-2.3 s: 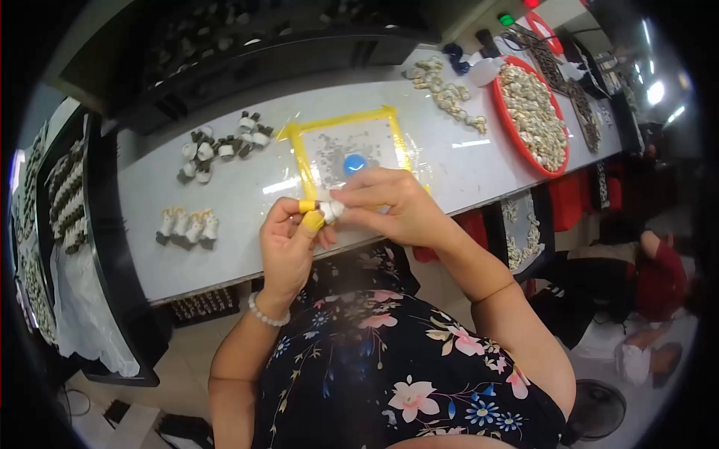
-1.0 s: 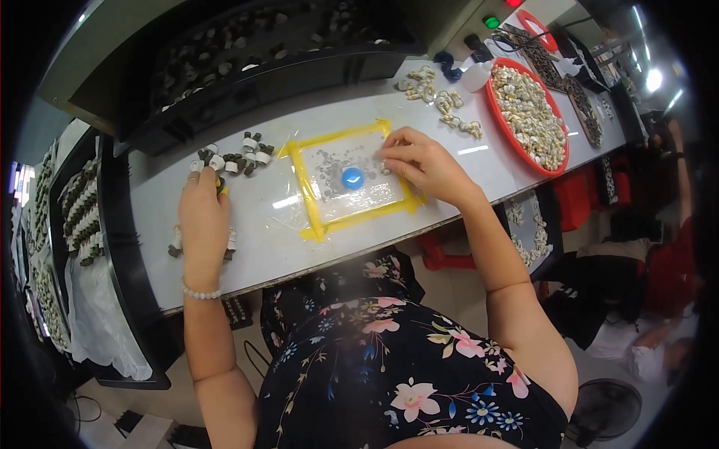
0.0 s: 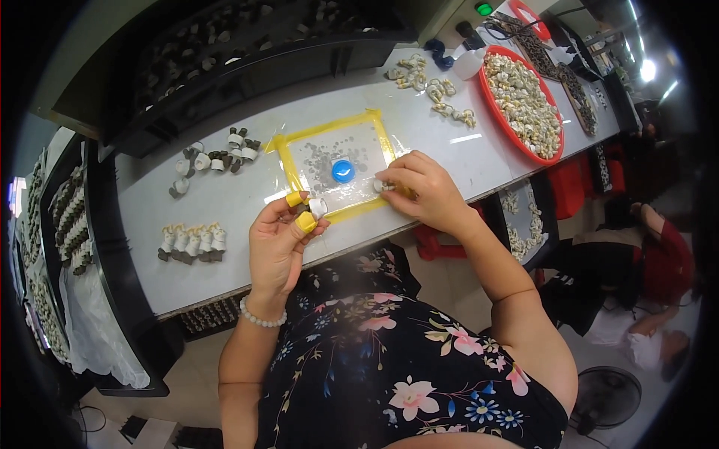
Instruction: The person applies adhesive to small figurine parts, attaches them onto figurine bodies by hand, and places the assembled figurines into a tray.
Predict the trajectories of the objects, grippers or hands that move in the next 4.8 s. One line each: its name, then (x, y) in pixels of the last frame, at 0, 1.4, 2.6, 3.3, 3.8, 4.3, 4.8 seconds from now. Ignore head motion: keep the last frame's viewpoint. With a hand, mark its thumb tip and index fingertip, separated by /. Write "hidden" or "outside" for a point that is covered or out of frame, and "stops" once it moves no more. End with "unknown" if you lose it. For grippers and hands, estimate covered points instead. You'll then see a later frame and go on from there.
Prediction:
bunch of three white, gold and brown figurines: (180, 242) (180, 242) (180, 242) (180, 242) (171, 240) (178, 239) (163, 252)
brown and white figurine lower body: (315, 208) (324, 204) (242, 252) (230, 249) stops
white and gold figurine upper part: (382, 185) (338, 195) (240, 236) (232, 236) stops
left hand: (306, 217)/(303, 193) (319, 217)/(316, 198) (253, 261)/(234, 252) (190, 268)/(159, 249) (193, 247)/(171, 232) (196, 244)/(177, 228) (192, 257)/(166, 236)
right hand: (389, 191)/(383, 174) (354, 206)/(339, 184) (398, 182)/(392, 167) (402, 181)/(395, 167) (400, 181)/(394, 167) (406, 176)/(401, 167) (405, 175)/(398, 164)

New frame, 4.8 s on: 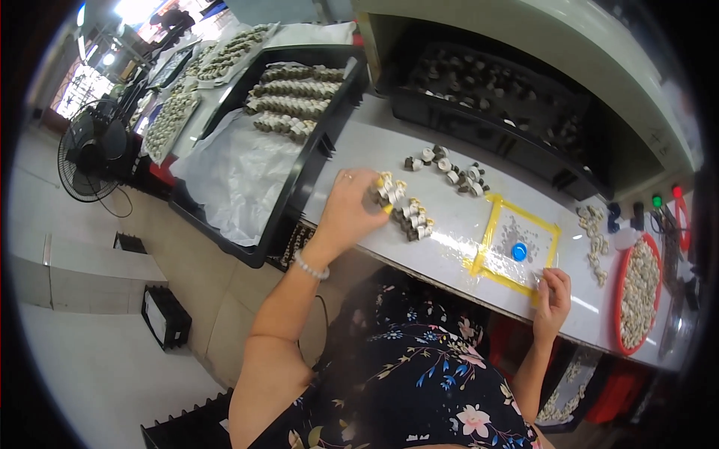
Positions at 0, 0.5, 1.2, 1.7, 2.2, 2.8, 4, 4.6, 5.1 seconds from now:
bunch of three white, gold and brown figurines: (385, 190) (233, 117) (246, 120) (247, 122) (245, 121) (246, 122) (251, 121) stops
left hand: (381, 212)/(378, 181) (238, 126)/(227, 114) (249, 128)/(239, 117) (245, 130)/(239, 123) (235, 129)/(236, 116) (243, 125)/(240, 121) (248, 126)/(244, 117) stops

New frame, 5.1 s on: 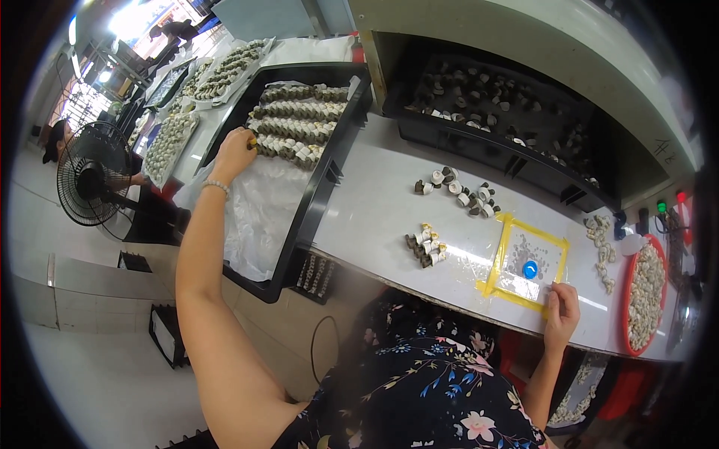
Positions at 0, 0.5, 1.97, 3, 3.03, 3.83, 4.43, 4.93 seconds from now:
left hand: (252, 150)/(250, 141) (252, 147)/(250, 141) (247, 149)/(240, 138) (254, 146)/(250, 136) (255, 144)/(251, 134) (424, 268)/(422, 234) (427, 265)/(427, 235) (427, 272)/(422, 241)

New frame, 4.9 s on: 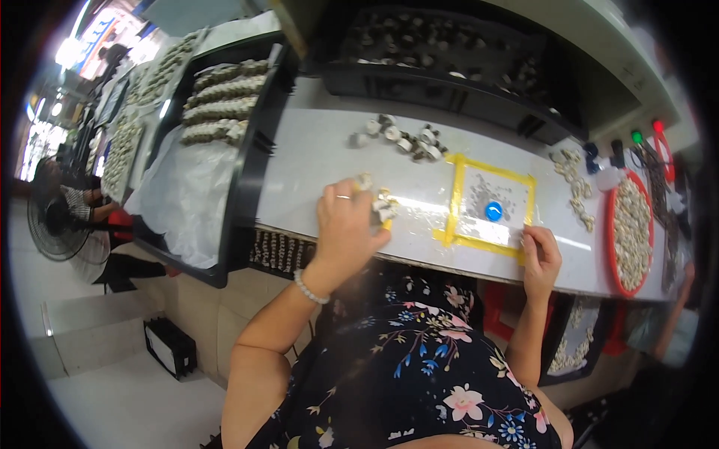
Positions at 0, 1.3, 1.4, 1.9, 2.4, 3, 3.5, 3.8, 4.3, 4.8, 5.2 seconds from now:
white, gold and brown figurine: (361, 183) (180, 131) (183, 128) (183, 134) (181, 135) (178, 137) (178, 137) (178, 137) (178, 137) (178, 137) hidden
white, gold and brown figurine: (372, 195) (185, 135) (186, 133) (188, 135) (186, 135) (183, 136) (183, 136) (183, 136) (183, 136) (183, 136) hidden
brown and white figurine lower body: (383, 214) (383, 214) (383, 214) (383, 214) (383, 214) (359, 200) (211, 167) (233, 161) (224, 163) hidden hidden
white and gold figurine upper part: (391, 205) (391, 205) (391, 205) (391, 205) (391, 205) (374, 188) (240, 154) (260, 150) (251, 152) hidden hidden
left hand: (381, 228)/(369, 196) (181, 136)/(172, 131) (184, 134)/(175, 130) (183, 135)/(183, 132) (165, 142)/(167, 127) (360, 207)/(356, 192) (234, 169)/(230, 156) (257, 170)/(252, 155) (248, 167)/(241, 155) (245, 178)/(249, 160) (230, 268)/(210, 255)

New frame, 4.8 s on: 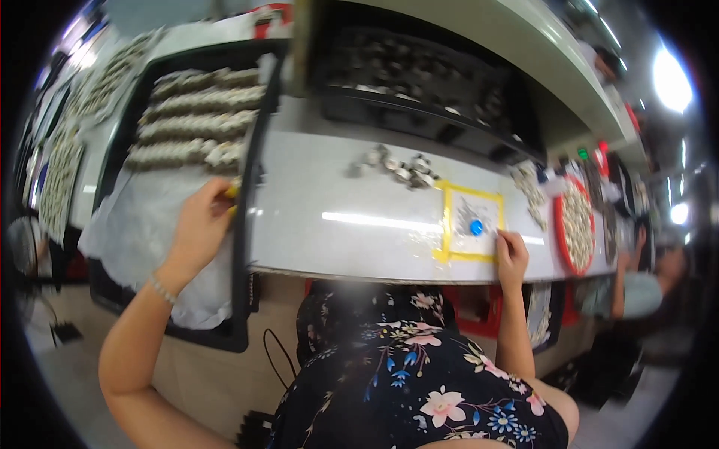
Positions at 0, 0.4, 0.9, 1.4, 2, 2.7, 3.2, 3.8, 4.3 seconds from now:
brown and white figurine lower body: hidden hidden hidden (421, 185) (435, 213) (450, 243) (460, 242) (464, 245) (462, 248)
white and gold figurine upper part: hidden (547, 227) (536, 213) (505, 238) (506, 239) (489, 231) (491, 228) (487, 241) (471, 248)
left hand: (226, 211)/(230, 190) (284, 335)/(256, 325) (415, 191)/(427, 167) (400, 211)/(417, 194) (397, 223)/(409, 205) (438, 253)/(435, 231) (447, 253)/(446, 232) (449, 255)/(448, 236) (447, 258)/(448, 243)
right hand: (501, 238)/(500, 233) (512, 243)/(511, 237) (533, 219)/(536, 208) (501, 244)/(500, 234) (497, 245)/(502, 235) (481, 239)/(480, 227) (483, 237)/(482, 221) (481, 250)/(479, 233) (471, 256)/(469, 240)

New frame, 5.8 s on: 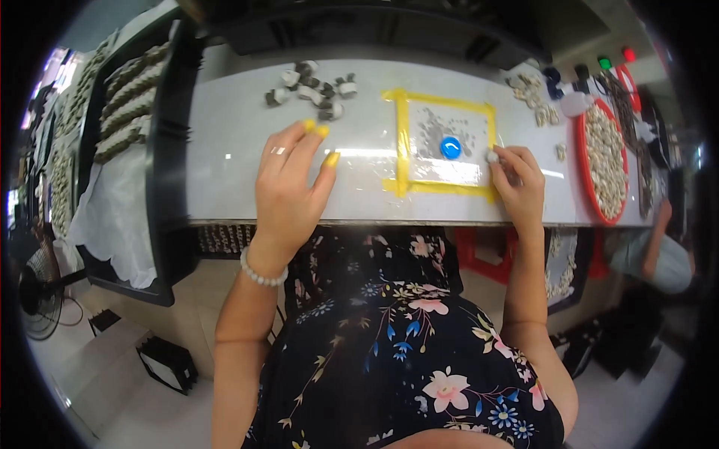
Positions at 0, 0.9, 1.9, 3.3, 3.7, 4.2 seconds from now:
brown and white figurine lower body: (330, 111) (371, 150) (427, 182) (295, 178) (292, 170) (292, 170)
white and gold figurine upper part: (494, 158) (463, 156) (448, 176) (303, 162) (302, 155) (302, 155)
white and gold figurine upper part: (561, 153) (561, 153) (561, 153) (503, 151) (504, 159) (462, 156)
left hand: (328, 162)/(319, 133) (362, 168)/(373, 142) (414, 189)/(418, 171) (295, 191)/(287, 178) (275, 146)/(258, 126) (271, 118)/(266, 95)
right hand: (497, 166)/(497, 150) (470, 166)/(466, 155) (456, 187)/(449, 161) (506, 160)/(509, 146) (505, 167)/(509, 155) (466, 165)/(464, 149)

